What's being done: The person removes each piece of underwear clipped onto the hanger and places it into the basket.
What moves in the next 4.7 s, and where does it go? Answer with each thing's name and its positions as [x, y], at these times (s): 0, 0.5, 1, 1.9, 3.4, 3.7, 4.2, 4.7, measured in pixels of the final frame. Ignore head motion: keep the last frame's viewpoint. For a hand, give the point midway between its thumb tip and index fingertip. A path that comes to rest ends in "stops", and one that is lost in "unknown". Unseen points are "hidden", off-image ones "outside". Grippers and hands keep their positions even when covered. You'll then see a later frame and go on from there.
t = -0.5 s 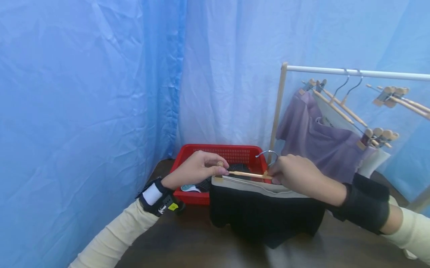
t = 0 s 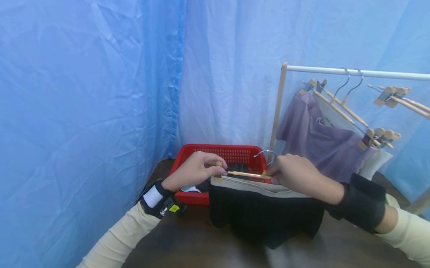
wooden clip hanger: [265, 176] [265, 177] [264, 173] [260, 167] [263, 172] stops
black underwear with grey waistband: [266, 211] [266, 211] [264, 208] [260, 205] [259, 208] stops
right hand: [265, 180] [267, 182] [265, 175] [260, 169] [264, 173] stops

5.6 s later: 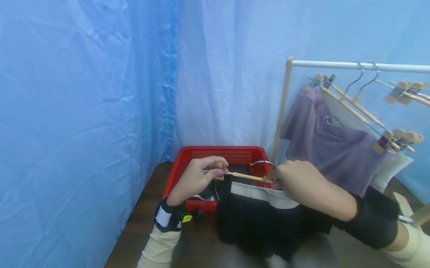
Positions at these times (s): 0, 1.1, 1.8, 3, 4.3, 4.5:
wooden clip hanger: [266, 179] [268, 185] [261, 189] [262, 191] [259, 191] [257, 190]
black underwear with grey waistband: [267, 222] [261, 231] [266, 249] stops
left hand: [225, 169] [227, 165] [289, 231] [285, 241] stops
right hand: [271, 184] [257, 185] [254, 187] [255, 187] [251, 191] [251, 192]

